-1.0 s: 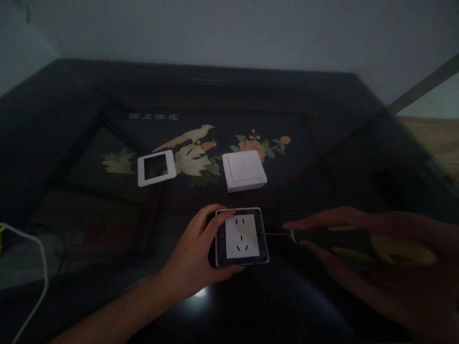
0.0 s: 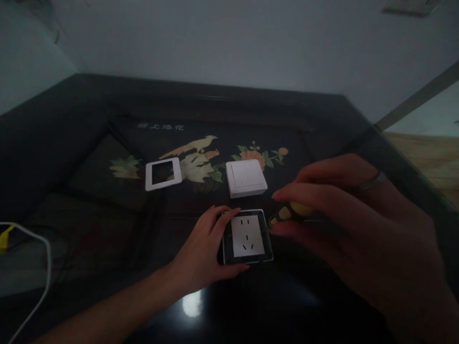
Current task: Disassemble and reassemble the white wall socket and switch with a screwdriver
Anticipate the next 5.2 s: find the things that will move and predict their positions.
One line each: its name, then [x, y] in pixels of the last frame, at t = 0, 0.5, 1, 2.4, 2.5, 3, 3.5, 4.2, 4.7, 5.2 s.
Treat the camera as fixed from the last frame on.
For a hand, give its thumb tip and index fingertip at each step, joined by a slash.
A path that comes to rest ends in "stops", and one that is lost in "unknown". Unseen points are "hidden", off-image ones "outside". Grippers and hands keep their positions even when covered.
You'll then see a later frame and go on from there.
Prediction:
yellow and black screwdriver: [290, 211] [298, 214] [294, 211] [290, 205] [293, 202] [296, 204] [294, 202] [295, 209] [293, 216] [298, 213]
right hand: [276, 215]/[275, 200] [289, 206]/[281, 196] [285, 205]/[276, 196] [285, 207]/[283, 200] [287, 201]/[273, 185] [292, 200]/[277, 181] [295, 204]/[273, 181] [298, 222]/[279, 201] [285, 227]/[277, 203] [283, 215]/[279, 195]

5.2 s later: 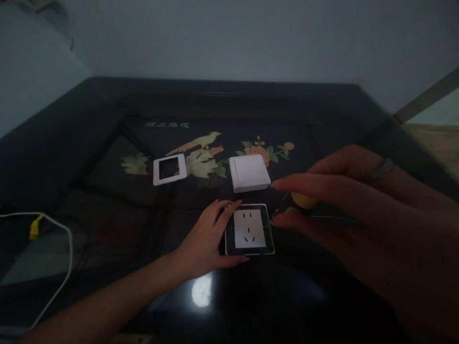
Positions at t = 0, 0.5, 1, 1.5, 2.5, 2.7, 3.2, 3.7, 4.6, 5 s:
yellow and black screwdriver: [296, 203] [293, 200] [296, 205] [298, 202] [294, 213] [292, 200] [295, 197] [295, 196] [310, 196] [284, 190]
left hand: [244, 259]/[241, 202] [243, 260]/[241, 202] [244, 258]/[241, 201] [244, 259]/[241, 201] [244, 260]/[241, 201] [243, 258]/[243, 201] [243, 258]/[242, 201] [243, 257]/[242, 201] [243, 256]/[240, 196] [238, 231]/[241, 199]
right hand: [281, 205]/[277, 184] [284, 203]/[271, 181] [305, 216]/[277, 191] [315, 211]/[277, 186] [285, 227]/[276, 204] [295, 199]/[273, 187] [295, 198]/[269, 180] [300, 202]/[267, 176] [310, 203]/[301, 157] [280, 197]/[284, 142]

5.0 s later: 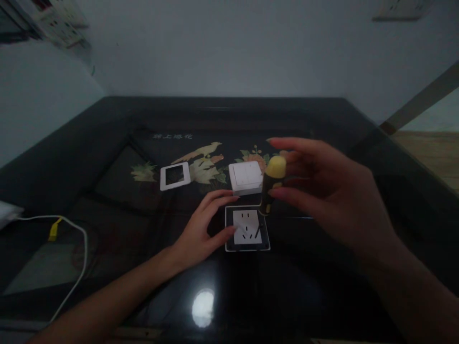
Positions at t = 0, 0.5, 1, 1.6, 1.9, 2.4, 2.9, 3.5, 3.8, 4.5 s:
yellow and black screwdriver: [270, 186] [245, 197] [195, 179] [207, 185] [214, 189] [232, 196] [230, 196] [230, 201] stops
left hand: [236, 227]/[239, 199] [249, 194]/[248, 165] [188, 174]/[182, 149] [202, 181]/[202, 160] [211, 196]/[213, 163] [243, 205]/[259, 205] [234, 214]/[263, 170] [242, 208]/[249, 191] [229, 202]/[261, 181] [240, 205]/[250, 189]
right hand: [268, 192]/[267, 150] [247, 203]/[270, 171] [256, 261]/[250, 213] [257, 249]/[249, 211] stops

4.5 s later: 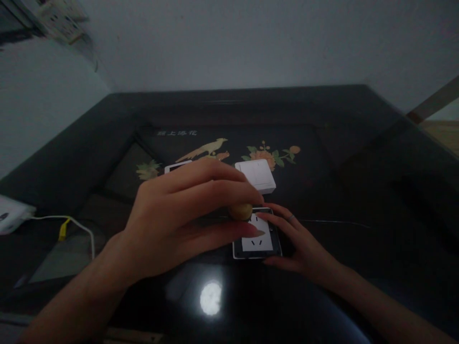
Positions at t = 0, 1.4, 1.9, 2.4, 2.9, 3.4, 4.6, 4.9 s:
yellow and black screwdriver: [241, 213] [236, 205] [235, 207] [240, 202] [239, 200] [234, 208] [240, 208] [236, 203]
left hand: [250, 220]/[262, 201] [241, 215]/[270, 191] [236, 215]/[275, 181] [241, 211]/[267, 189] [247, 212]/[267, 186] [253, 217]/[258, 204] [242, 216]/[283, 187] [252, 217]/[265, 191]

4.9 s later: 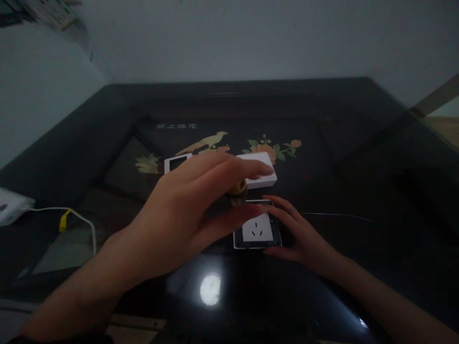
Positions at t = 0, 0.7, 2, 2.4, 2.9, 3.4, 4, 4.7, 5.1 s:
yellow and black screwdriver: [238, 191] [242, 205] [230, 202] [231, 198] [231, 205] [216, 181] [212, 193] [218, 197] [218, 199]
left hand: [255, 205]/[269, 179] [245, 215]/[288, 182] [236, 213]/[268, 182] [244, 207]/[260, 191] [234, 215]/[269, 186] [228, 199]/[241, 157] [212, 193]/[222, 195] [219, 207]/[227, 204] [221, 206]/[233, 196]
right hand: [265, 247]/[259, 208] [266, 247]/[259, 208] [266, 245]/[259, 208] [264, 244]/[244, 228] [270, 248]/[245, 252] [264, 244]/[256, 211] [265, 246]/[253, 207] [262, 254]/[248, 219] [256, 253]/[236, 219]

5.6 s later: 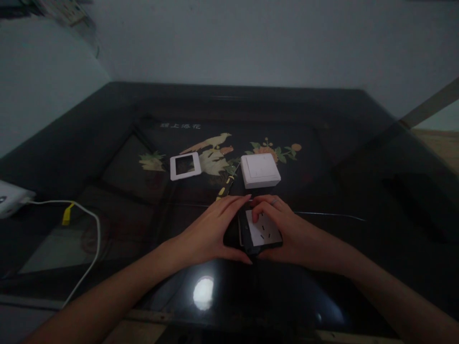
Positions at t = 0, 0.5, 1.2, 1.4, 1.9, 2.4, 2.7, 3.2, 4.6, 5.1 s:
white socket module with dark frame: [263, 228] [264, 225] [243, 224] [237, 217] [243, 220] [241, 220] [244, 225] [247, 211] [261, 250] [262, 249]
left hand: [250, 265]/[253, 198] [247, 249]/[253, 196] [245, 230]/[244, 215] [245, 221]/[244, 209] [251, 231]/[247, 216] [252, 235]/[250, 220] [253, 240]/[252, 224] [248, 243]/[244, 205] [251, 257]/[270, 230] [252, 241]/[255, 236]
right hand: [265, 251]/[255, 225] [264, 249]/[257, 228] [240, 255]/[237, 227] [246, 253]/[249, 214] [266, 234]/[261, 219] [268, 234]/[259, 230] [272, 241]/[259, 241] [282, 206]/[274, 203] [261, 238]/[252, 241] [259, 241]/[252, 250]

